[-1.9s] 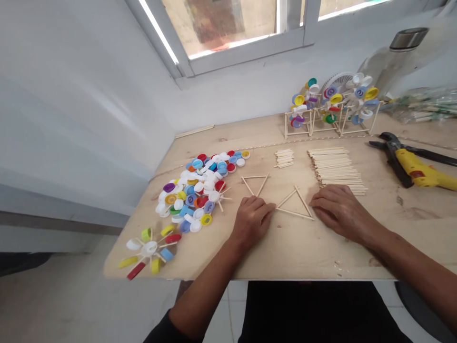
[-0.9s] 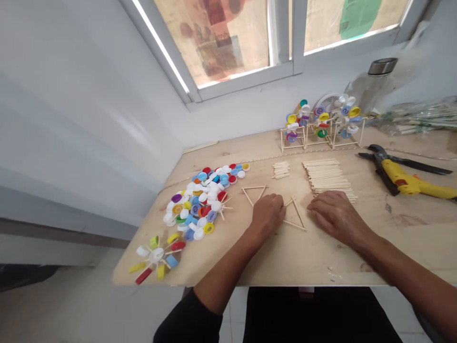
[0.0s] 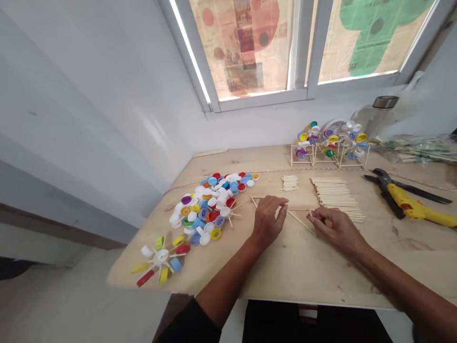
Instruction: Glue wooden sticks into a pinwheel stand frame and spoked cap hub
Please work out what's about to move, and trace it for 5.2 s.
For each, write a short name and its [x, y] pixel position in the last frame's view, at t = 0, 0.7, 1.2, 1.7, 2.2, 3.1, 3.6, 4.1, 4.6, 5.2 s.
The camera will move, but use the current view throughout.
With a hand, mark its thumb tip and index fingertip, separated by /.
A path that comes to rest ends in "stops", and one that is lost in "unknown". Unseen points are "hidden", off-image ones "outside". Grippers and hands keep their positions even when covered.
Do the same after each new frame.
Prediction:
left hand: [285, 207]/[289, 204] [280, 209]/[285, 205] [283, 210]/[289, 207] [301, 225]/[299, 228] [303, 227]/[303, 229] [306, 230]/[305, 231] [306, 230]/[306, 230] [292, 219]/[295, 220] [256, 201]/[261, 197] [258, 218]/[263, 220]

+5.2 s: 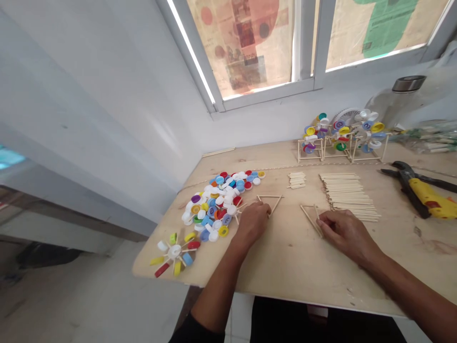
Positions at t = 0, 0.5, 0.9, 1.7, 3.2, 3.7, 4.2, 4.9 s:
wooden stick triangle: [270, 203] [273, 212] [280, 208] [274, 214] [289, 216] [294, 218] stops
left hand: [263, 216]/[269, 218] [266, 223]/[273, 223] [282, 214]/[280, 215] [276, 220]/[274, 215] [286, 227]/[288, 222] [292, 230]/[293, 225] stops

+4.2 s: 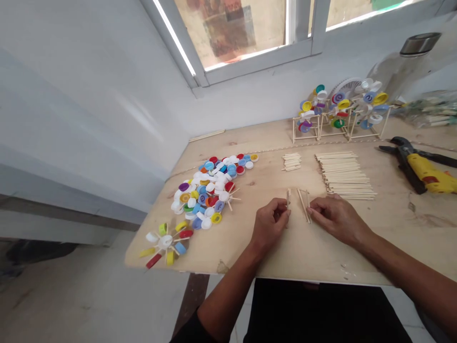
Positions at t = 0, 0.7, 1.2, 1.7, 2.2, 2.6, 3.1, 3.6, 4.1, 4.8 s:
wooden stick triangle: [288, 202] [288, 202] [288, 203] [288, 202] [288, 202] [288, 202] [288, 202] [288, 202] [288, 202] [273, 195]
left hand: [289, 213]/[289, 209] [289, 213]/[288, 208] [288, 213]/[289, 209] [289, 213]/[288, 209] [288, 213]/[289, 209] [288, 213]/[289, 209] [288, 213]/[289, 209] [288, 213]/[289, 210] [288, 214]/[289, 210] [273, 204]/[272, 201]

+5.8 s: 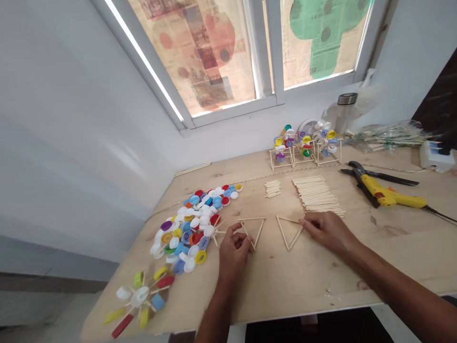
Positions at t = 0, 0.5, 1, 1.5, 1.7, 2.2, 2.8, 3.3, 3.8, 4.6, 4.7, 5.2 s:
left hand: [251, 237]/[243, 226] [251, 238]/[242, 223] [252, 238]/[242, 223] [252, 238]/[242, 223] [252, 237]/[242, 224] [252, 237]/[242, 223] [252, 238]/[242, 223] [251, 239]/[242, 223] [250, 239]/[239, 221] [250, 238]/[239, 220] [249, 239]/[238, 220] [246, 239]/[231, 218]
right hand: [302, 221]/[313, 234] [323, 200]/[326, 206] [325, 199]/[329, 204] [330, 194]/[334, 200] [343, 192]/[345, 197] [341, 199]/[344, 204] [337, 201]/[340, 205] [332, 203]/[334, 206] [329, 203]/[332, 207] [328, 203]/[332, 207] [329, 200]/[332, 205] [313, 205]/[316, 207]

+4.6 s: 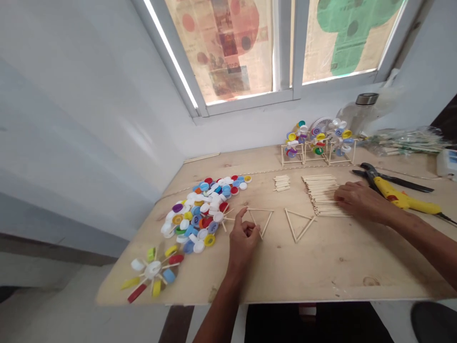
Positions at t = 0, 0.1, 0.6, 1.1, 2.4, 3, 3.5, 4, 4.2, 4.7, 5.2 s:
small bunch of wooden sticks: hidden hidden [321, 195] [302, 212] [300, 222] [253, 206] [260, 214] [257, 216] [240, 221] [173, 252] [284, 260]
single wooden stick: hidden hidden hidden hidden hidden [299, 205] [297, 209] [304, 182] [314, 181] hidden hidden
left hand: [258, 227]/[248, 210] [258, 227]/[247, 209] [254, 227]/[241, 207] [253, 228]/[238, 210] [302, 219]/[300, 217] [243, 198]/[247, 203] [252, 203]/[256, 211] [249, 205]/[253, 212] [232, 211]/[236, 216] [157, 241]/[163, 251] [273, 243]/[281, 256]
right hand: [337, 201]/[341, 206] [339, 199]/[342, 204] [325, 200]/[327, 203] [308, 214]/[308, 216] [305, 226]/[303, 228] [331, 196]/[329, 198] [305, 214]/[299, 212] [299, 203]/[302, 210] [315, 185]/[314, 186] [333, 201]/[332, 203] [308, 240]/[302, 243]

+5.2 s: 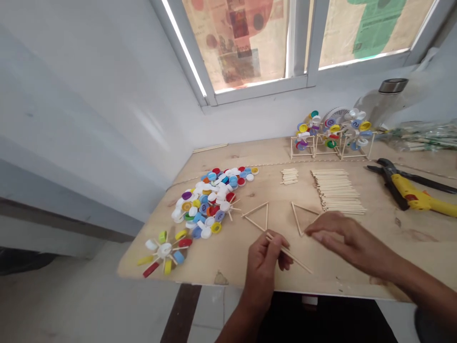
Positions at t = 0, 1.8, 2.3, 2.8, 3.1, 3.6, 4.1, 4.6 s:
small bunch of wooden sticks: [288, 252] hidden hidden [362, 243] [311, 244] [292, 241] [293, 241] [289, 238]
left hand: [278, 236]/[285, 249] [261, 207]/[262, 210] [263, 232]/[261, 237] [259, 233]/[260, 236] [289, 252]/[294, 243] [296, 241]/[294, 254] [296, 239]/[297, 248] [290, 233]/[289, 248]

